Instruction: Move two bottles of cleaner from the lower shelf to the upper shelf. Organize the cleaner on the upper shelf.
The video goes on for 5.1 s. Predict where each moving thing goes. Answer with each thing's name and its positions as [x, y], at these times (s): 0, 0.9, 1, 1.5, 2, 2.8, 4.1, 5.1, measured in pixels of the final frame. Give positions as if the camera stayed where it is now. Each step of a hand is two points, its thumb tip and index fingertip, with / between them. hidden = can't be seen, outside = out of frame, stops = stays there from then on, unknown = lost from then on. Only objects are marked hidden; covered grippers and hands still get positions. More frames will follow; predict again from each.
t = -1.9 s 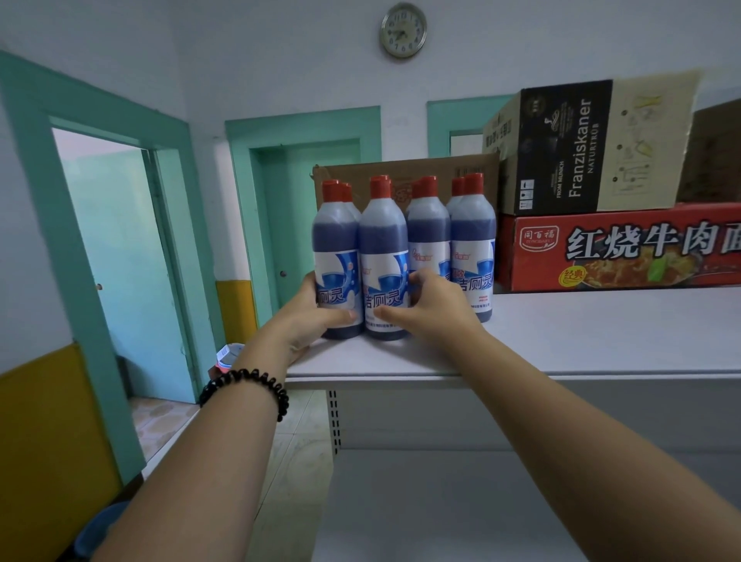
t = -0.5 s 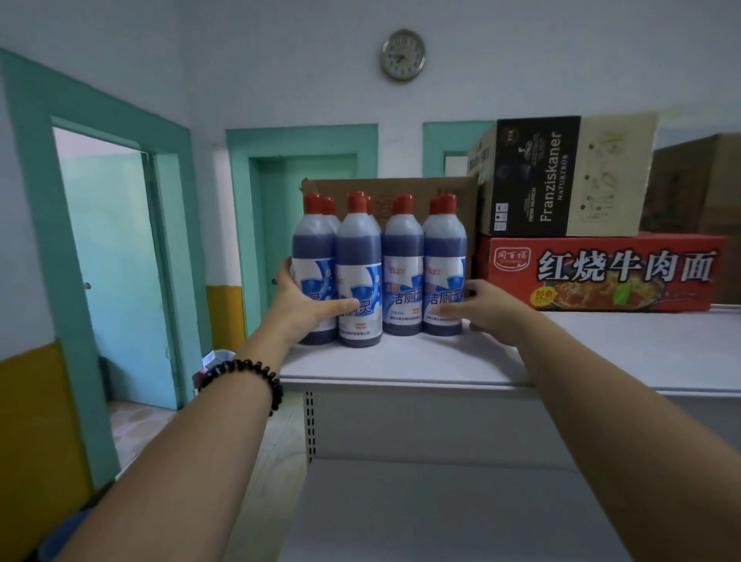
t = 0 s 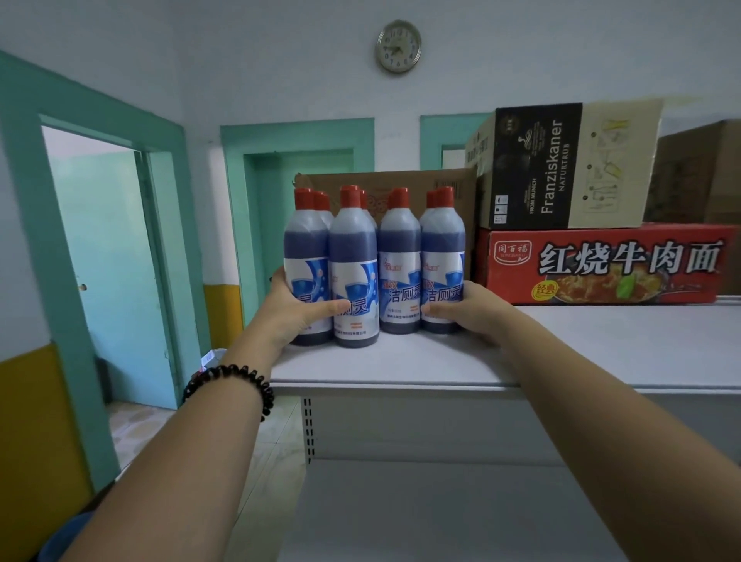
left hand: [352, 307]/[309, 270] [350, 308]/[305, 273] [350, 304]/[302, 274] [371, 343]/[329, 343] [515, 402]/[468, 386] outside outside outside
right hand: [421, 309]/[427, 294] [413, 312]/[441, 302] [422, 321]/[445, 313] [460, 355]/[463, 336] [596, 406]/[595, 387] outside outside outside

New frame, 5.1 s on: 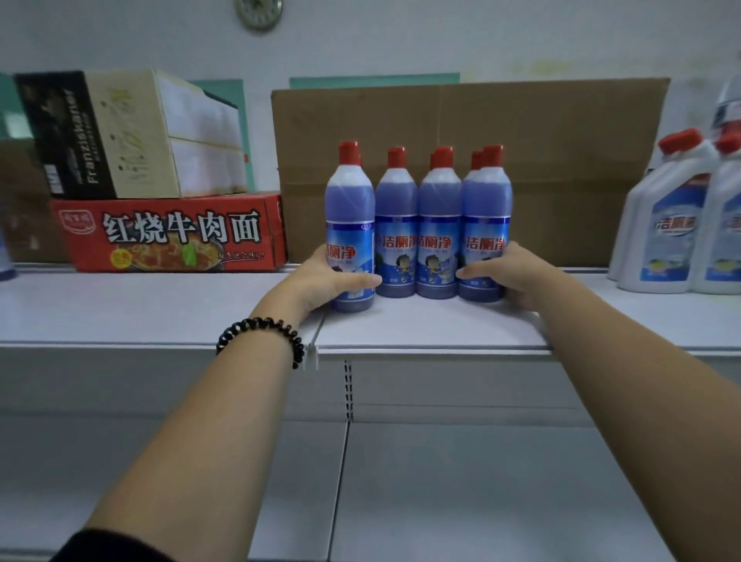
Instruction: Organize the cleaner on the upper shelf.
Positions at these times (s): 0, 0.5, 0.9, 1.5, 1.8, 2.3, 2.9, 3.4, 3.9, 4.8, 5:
left hand: [384, 282]/[367, 250] [384, 280]/[369, 253] [384, 277]/[367, 251] [386, 278]/[360, 251] [383, 278]/[359, 251] [382, 276]/[365, 252] [385, 283]/[359, 259] [375, 308]/[339, 302] [471, 336]/[439, 331] [693, 272]/[658, 271] [695, 264]/[660, 253]
right hand: [450, 284]/[462, 257] [450, 280]/[463, 256] [448, 275]/[466, 254] [448, 276]/[466, 253] [447, 275]/[463, 254] [448, 274]/[472, 254] [457, 279]/[493, 256] [481, 308]/[492, 310] [586, 347]/[579, 334] outside outside

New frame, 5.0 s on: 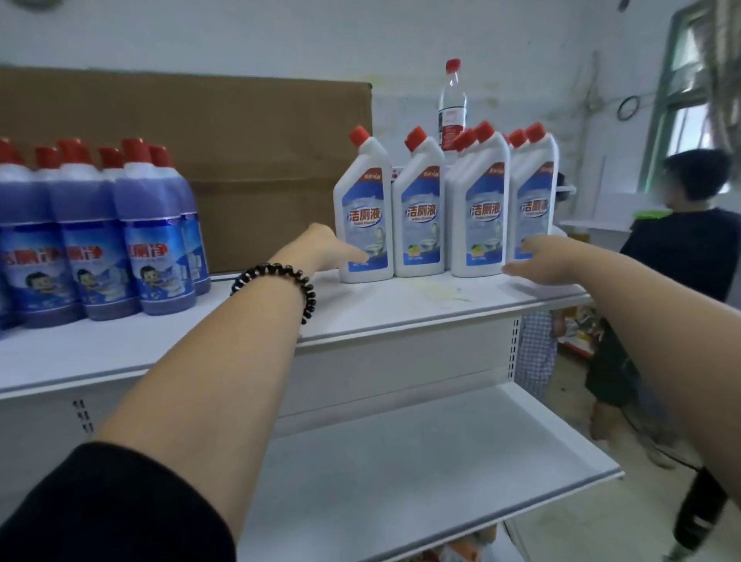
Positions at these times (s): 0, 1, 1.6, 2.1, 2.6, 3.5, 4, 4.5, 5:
left hand: [370, 252]/[349, 244] [389, 257]/[373, 239] [396, 255]/[381, 237] [411, 250]/[372, 240] [463, 248]/[420, 258] [492, 230]/[464, 225] [493, 229]/[462, 225] stops
right hand: [499, 264]/[518, 250] [519, 247]/[508, 230] [518, 246]/[512, 231] [518, 246]/[507, 230] [523, 245]/[506, 232] [528, 243]/[509, 227] [524, 246]/[509, 228] [520, 245]/[506, 229] [513, 246]/[524, 225]

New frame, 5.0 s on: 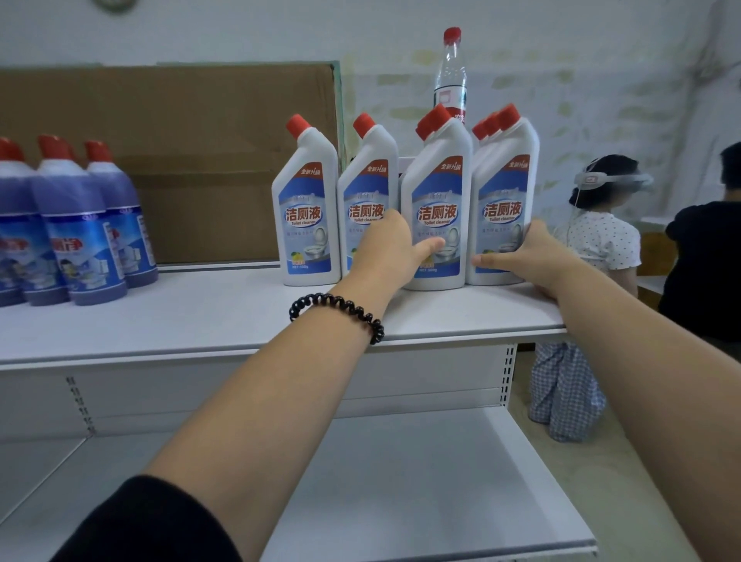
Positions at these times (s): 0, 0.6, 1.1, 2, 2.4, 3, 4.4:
left hand: [442, 238]/[406, 227] [442, 236]/[406, 226] [442, 238]/[405, 228] [438, 256]/[402, 240] [385, 246]/[336, 259] [329, 256]/[286, 241] [325, 260]/[284, 239]
right hand: [466, 258]/[497, 231] [468, 261]/[496, 236] [469, 261]/[488, 242] [471, 264]/[499, 243] [477, 247]/[502, 238] [487, 254]/[519, 230] [427, 255]/[534, 218]

